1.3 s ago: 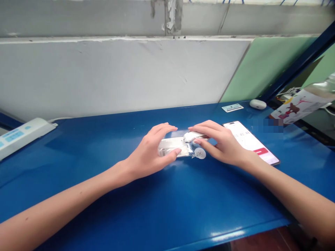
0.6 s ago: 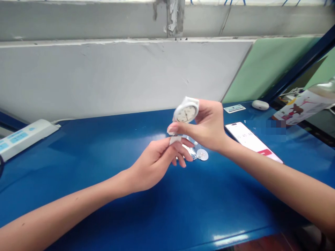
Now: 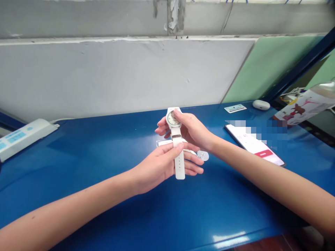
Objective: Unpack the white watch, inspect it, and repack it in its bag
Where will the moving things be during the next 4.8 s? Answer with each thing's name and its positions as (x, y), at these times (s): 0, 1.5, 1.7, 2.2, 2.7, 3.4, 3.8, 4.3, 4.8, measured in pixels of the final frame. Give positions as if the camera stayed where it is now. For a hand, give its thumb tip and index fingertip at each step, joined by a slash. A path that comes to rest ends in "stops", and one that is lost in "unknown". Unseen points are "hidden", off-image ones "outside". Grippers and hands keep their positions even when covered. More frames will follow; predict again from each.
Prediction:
left hand: (187, 144)/(200, 151) (187, 142)/(195, 151) (182, 142)/(193, 153) (181, 141)/(191, 149) (184, 144)/(191, 152) (188, 146)/(189, 149) (187, 144)/(194, 150) (190, 147)/(195, 152) (195, 155)/(199, 158)
right hand: (173, 107)/(160, 126) (170, 115)/(157, 119) (172, 112)/(157, 119) (177, 107)/(159, 119) (177, 113)/(158, 120) (174, 107)/(165, 114) (170, 112)/(162, 118) (170, 121)/(157, 122) (169, 127)/(157, 121)

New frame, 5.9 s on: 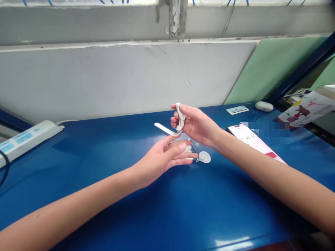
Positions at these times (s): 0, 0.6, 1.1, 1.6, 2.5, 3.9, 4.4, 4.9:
white wristwatch: (180, 123) (179, 131) (180, 130) (177, 131) (202, 139) (192, 144) stops
left hand: (190, 144)/(190, 134) (193, 144)/(196, 152) (187, 140)/(193, 150) (176, 140)/(180, 137) (185, 160)/(183, 139) (185, 157)/(184, 143) stops
right hand: (179, 104)/(174, 108) (172, 109)/(163, 126) (180, 99)/(160, 118) (195, 132)/(189, 118) (208, 138)/(206, 136) (199, 150)/(190, 146) (201, 148)/(194, 146) (200, 148)/(193, 143)

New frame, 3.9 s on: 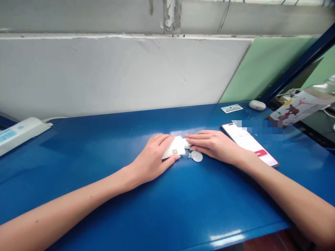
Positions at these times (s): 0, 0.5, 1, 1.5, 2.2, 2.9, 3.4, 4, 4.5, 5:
right hand: (193, 148)/(184, 144) (194, 146)/(188, 145) (193, 146)/(186, 141) (190, 159)/(184, 147) (194, 141)/(191, 140) (188, 154)/(180, 146) (190, 154)/(180, 148) (187, 157)/(179, 152) (185, 153)/(176, 152) (187, 148)/(180, 147)

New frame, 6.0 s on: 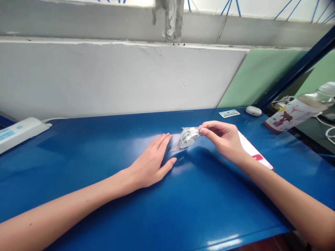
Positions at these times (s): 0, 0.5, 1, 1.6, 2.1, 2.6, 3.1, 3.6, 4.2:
white wristwatch: (188, 138) (187, 150) (178, 150) (179, 146) (179, 150) (178, 150) (178, 150) (178, 150) (173, 147)
clear plastic bag with white card and round tag: (185, 140) (186, 154) (178, 153) (179, 148) (179, 152) (178, 152) (178, 152) (178, 152) (173, 150)
left hand: (175, 159)/(172, 137) (177, 173)/(174, 131) (180, 171)/(174, 139) (176, 161)/(168, 139) (177, 161)/(169, 133) (177, 172)/(171, 138) (175, 171)/(171, 138) (173, 169)/(170, 138) (169, 166)/(168, 138)
right hand: (200, 130)/(200, 132) (191, 137)/(188, 136) (185, 166)/(179, 141) (188, 167)/(180, 136) (189, 172)/(179, 140) (189, 170)/(181, 134) (188, 169)/(181, 134) (186, 169)/(181, 134) (176, 164)/(175, 133)

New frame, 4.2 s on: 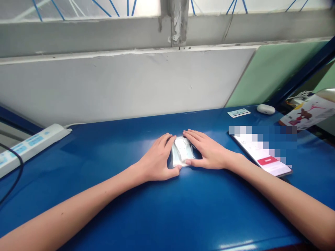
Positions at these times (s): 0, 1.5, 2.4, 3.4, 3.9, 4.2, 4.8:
clear plastic bag with white card and round tag: (182, 151) (182, 149) (182, 150) (184, 148) (184, 144) (184, 145) (183, 150)
left hand: (179, 167)/(177, 139) (181, 162)/(178, 139) (181, 161)/(177, 139) (182, 159)/(176, 139) (178, 152)/(180, 140) (176, 154)/(175, 131) (178, 156)/(173, 140)
right hand: (186, 165)/(183, 134) (194, 151)/(189, 140) (198, 157)/(191, 136) (198, 160)/(191, 136) (200, 143)/(194, 140) (199, 141)/(194, 132) (197, 161)/(191, 137)

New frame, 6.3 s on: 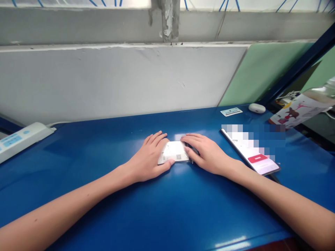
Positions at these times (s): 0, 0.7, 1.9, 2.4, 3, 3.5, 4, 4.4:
right hand: (186, 149)/(179, 143) (191, 146)/(179, 142) (187, 153)/(183, 146) (188, 150)/(183, 145) (190, 152)/(182, 142) (187, 153)/(185, 147) (192, 152)/(195, 144) (189, 152)/(184, 146)

